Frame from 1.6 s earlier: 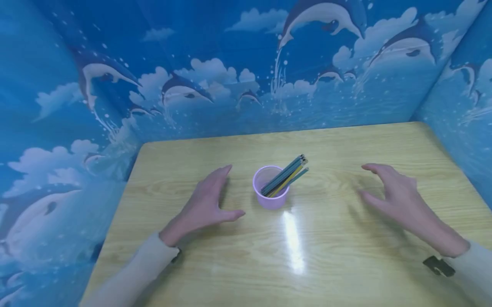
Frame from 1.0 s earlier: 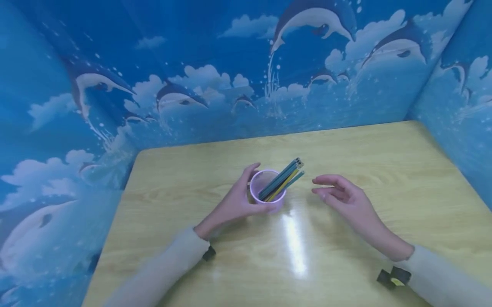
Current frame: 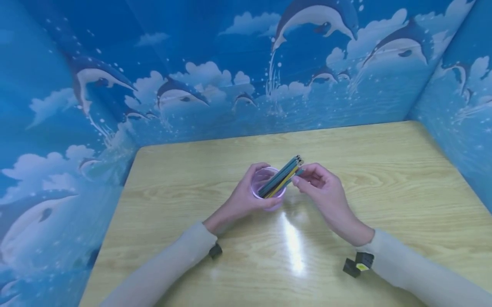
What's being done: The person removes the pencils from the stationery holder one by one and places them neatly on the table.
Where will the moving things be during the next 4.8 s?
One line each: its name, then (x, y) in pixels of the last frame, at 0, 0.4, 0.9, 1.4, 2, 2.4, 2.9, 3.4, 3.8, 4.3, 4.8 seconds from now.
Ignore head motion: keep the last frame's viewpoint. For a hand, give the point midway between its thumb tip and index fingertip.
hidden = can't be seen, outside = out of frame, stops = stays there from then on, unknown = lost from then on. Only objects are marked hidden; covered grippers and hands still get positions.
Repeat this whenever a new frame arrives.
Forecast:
teal pencil: (288, 182) (292, 180) (305, 171) (326, 163) (333, 162) (329, 166) (322, 176) (318, 188) (319, 194) stops
right hand: (295, 178) (301, 176) (319, 164) (344, 150) (347, 144) (337, 140) (324, 147) (316, 159) (312, 167) stops

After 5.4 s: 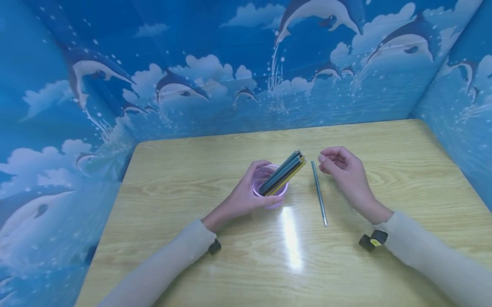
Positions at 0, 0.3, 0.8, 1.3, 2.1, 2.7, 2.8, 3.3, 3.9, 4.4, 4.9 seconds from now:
yellow pencil: (288, 178) (288, 178) (286, 179) (289, 176) (308, 165) (333, 158) (339, 156) (341, 171) (340, 189) (337, 192) (336, 194)
right hand: (320, 156) (314, 162) (303, 167) (305, 164) (330, 145) (353, 127) (353, 126) (344, 134) (331, 156) (325, 162) (324, 165)

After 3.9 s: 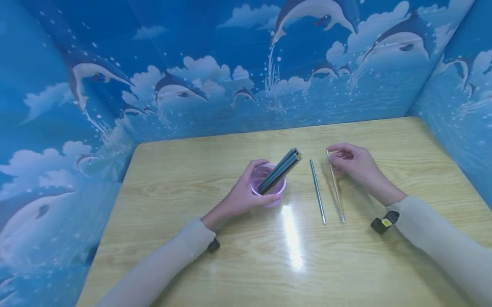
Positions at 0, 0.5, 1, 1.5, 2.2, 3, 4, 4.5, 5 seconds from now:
yellow pencil: hidden hidden hidden hidden hidden (283, 176) (284, 175) (294, 169) (308, 163)
right hand: (329, 154) (323, 161) (322, 164) (321, 163) (329, 156) (312, 160) (300, 163) (315, 155) (333, 146)

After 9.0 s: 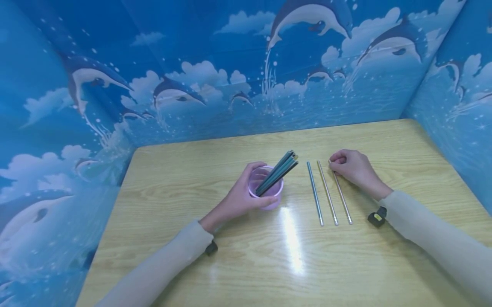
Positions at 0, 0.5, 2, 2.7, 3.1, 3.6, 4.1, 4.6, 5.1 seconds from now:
black pencil: (280, 177) (280, 177) (280, 177) (279, 179) (284, 175) (302, 165) (324, 158) (338, 170) (347, 174)
right hand: (331, 163) (331, 162) (314, 160) (292, 168) (301, 163) (322, 149) (350, 132) (352, 132) (348, 138)

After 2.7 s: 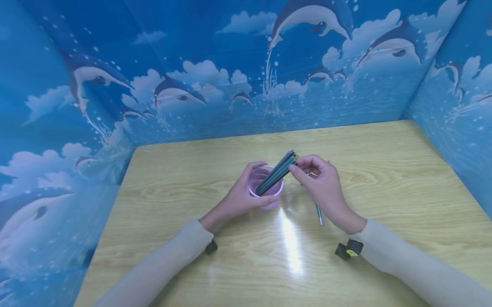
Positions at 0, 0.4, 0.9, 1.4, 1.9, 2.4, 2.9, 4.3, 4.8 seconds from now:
black pencil: (280, 178) (285, 175) (303, 164) (324, 158) (338, 170) (347, 174) (354, 183) (350, 190) (350, 191)
right hand: (292, 167) (302, 163) (323, 149) (351, 132) (352, 132) (349, 138) (345, 150) (338, 162) (342, 155)

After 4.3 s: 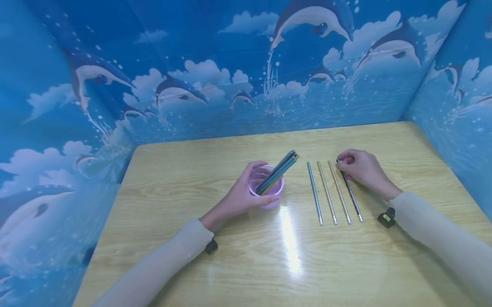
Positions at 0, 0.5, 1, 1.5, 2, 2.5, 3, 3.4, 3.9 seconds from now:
yellow pencil: hidden hidden (280, 176) (280, 176) (279, 177) (282, 176) (295, 171) (297, 162) (322, 155)
right hand: (338, 162) (342, 155) (333, 152) (314, 159) (299, 158) (302, 155) (320, 146) (319, 145) (343, 136)

